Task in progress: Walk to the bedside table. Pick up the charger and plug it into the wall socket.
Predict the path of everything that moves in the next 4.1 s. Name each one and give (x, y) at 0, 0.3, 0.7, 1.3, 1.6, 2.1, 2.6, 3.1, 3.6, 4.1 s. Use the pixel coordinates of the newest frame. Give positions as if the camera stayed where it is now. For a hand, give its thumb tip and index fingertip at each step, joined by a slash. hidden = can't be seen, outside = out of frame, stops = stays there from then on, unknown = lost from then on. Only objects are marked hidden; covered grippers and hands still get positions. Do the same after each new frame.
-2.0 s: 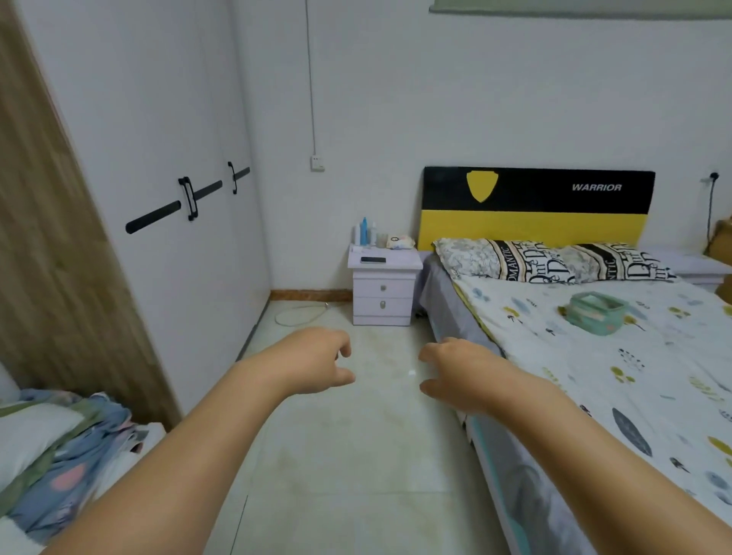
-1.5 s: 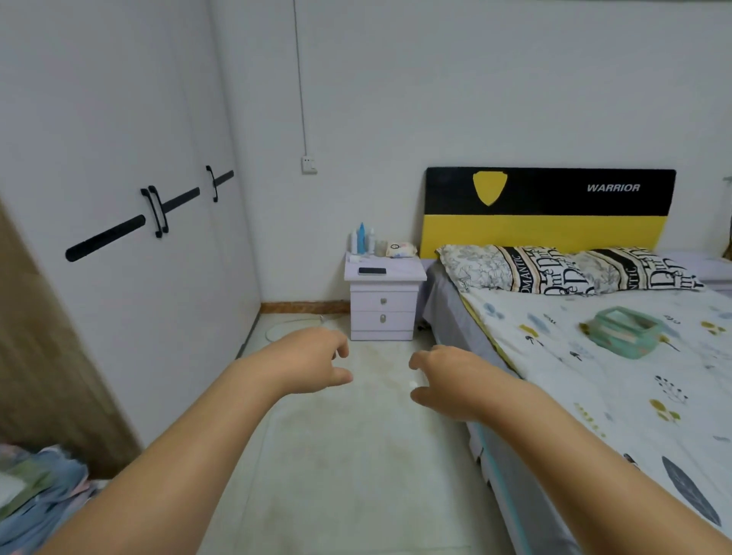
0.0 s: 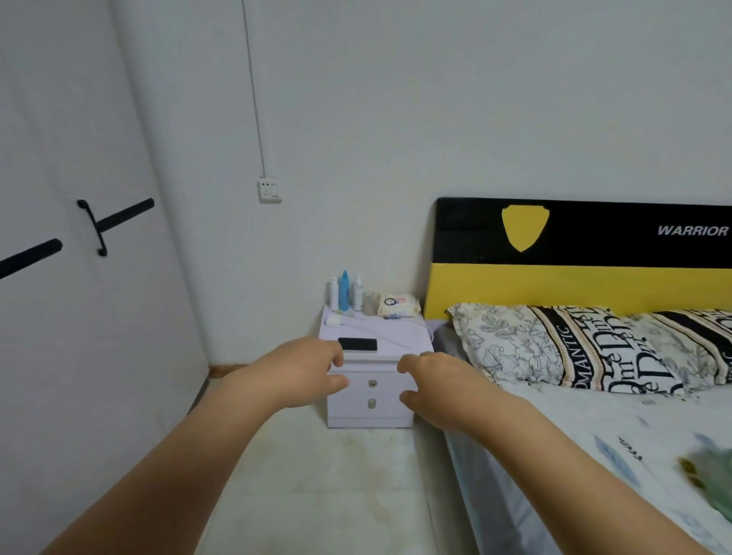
white charging cable: hidden hidden (391, 320) (391, 320) (391, 320) (391, 320) (391, 320) (391, 320) (391, 320) (370, 303)
left hand: (349, 375)/(342, 364) (336, 345)/(330, 339) (349, 304)/(342, 299) (365, 268)/(360, 266) (356, 252)/(351, 251) (352, 245)/(348, 245) (341, 258)/(337, 260) (329, 295)/(327, 298) (321, 321)/(318, 323) (321, 308)/(321, 310)
right hand: (401, 384)/(401, 366) (392, 344)/(394, 332) (395, 291)/(393, 283) (395, 264)/(393, 260) (384, 248)/(382, 244) (374, 242)/(373, 243) (356, 258)/(354, 260) (345, 295)/(344, 297) (330, 325)/(333, 315) (329, 310)/(332, 304)

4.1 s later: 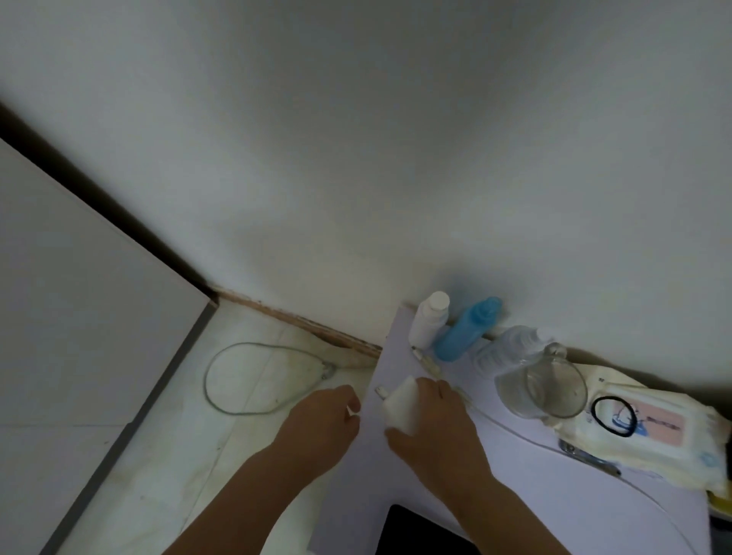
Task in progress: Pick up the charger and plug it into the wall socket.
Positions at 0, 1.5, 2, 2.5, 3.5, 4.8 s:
white charger plug: (403, 404) hidden hidden hidden hidden outside
white charging cable: (543, 447) hidden hidden hidden hidden outside

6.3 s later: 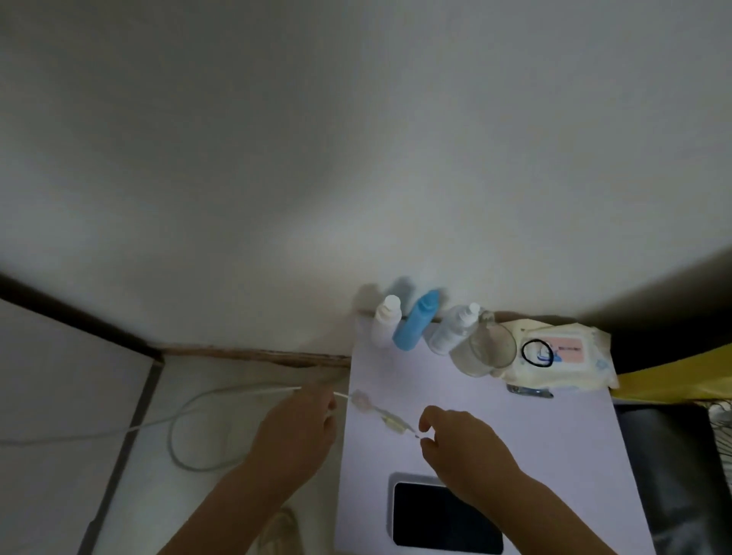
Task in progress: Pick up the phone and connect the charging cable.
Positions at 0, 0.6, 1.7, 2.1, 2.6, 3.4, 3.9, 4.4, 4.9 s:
black smartphone: (444, 516) (444, 516) (446, 517) (453, 476) (469, 435) (472, 402) (481, 402) (477, 428) (458, 447)
white charging cable: (234, 398) (270, 389) (264, 472) (280, 457) (251, 481) (240, 486) (250, 515) (365, 517) (365, 517)
left hand: (332, 402)/(335, 400) (387, 414)/(392, 398) (377, 426)/(368, 442) (392, 416)/(398, 423) (392, 409)/(404, 422) (406, 421)/(407, 442) (420, 426)/(418, 449) (401, 409)/(425, 420) (413, 430)/(440, 432)
right hand: (419, 424)/(416, 416) (406, 423)/(405, 419) (453, 524)/(464, 513) (464, 492)/(463, 485) (469, 431)/(462, 412) (474, 401)/(476, 379) (478, 401)/(478, 376) (478, 428)/(467, 400) (475, 448)/(455, 440)

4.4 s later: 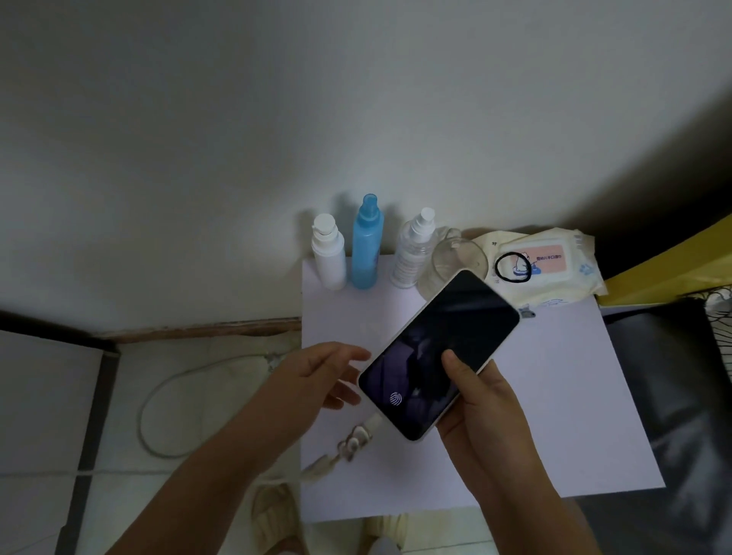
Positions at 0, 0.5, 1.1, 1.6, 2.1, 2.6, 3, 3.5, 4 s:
black smartphone: (438, 354) (418, 382) (416, 379) (413, 378) (412, 377) (415, 377) (415, 377) (404, 384) (403, 383)
left hand: (346, 348)/(377, 357) (369, 373)/(400, 369) (368, 371)/(396, 358) (359, 371)/(392, 352) (356, 371)/(389, 357) (359, 372)/(387, 354) (359, 373)/(383, 351) (355, 372)/(380, 371) (363, 383)/(372, 361)
right hand: (443, 355)/(429, 325) (445, 381)/(419, 375) (446, 389)/(422, 374) (441, 389)/(419, 374) (438, 391)/(423, 381) (441, 392)/(423, 382) (442, 388)/(425, 380) (423, 403)/(412, 415) (422, 410)/(410, 424)

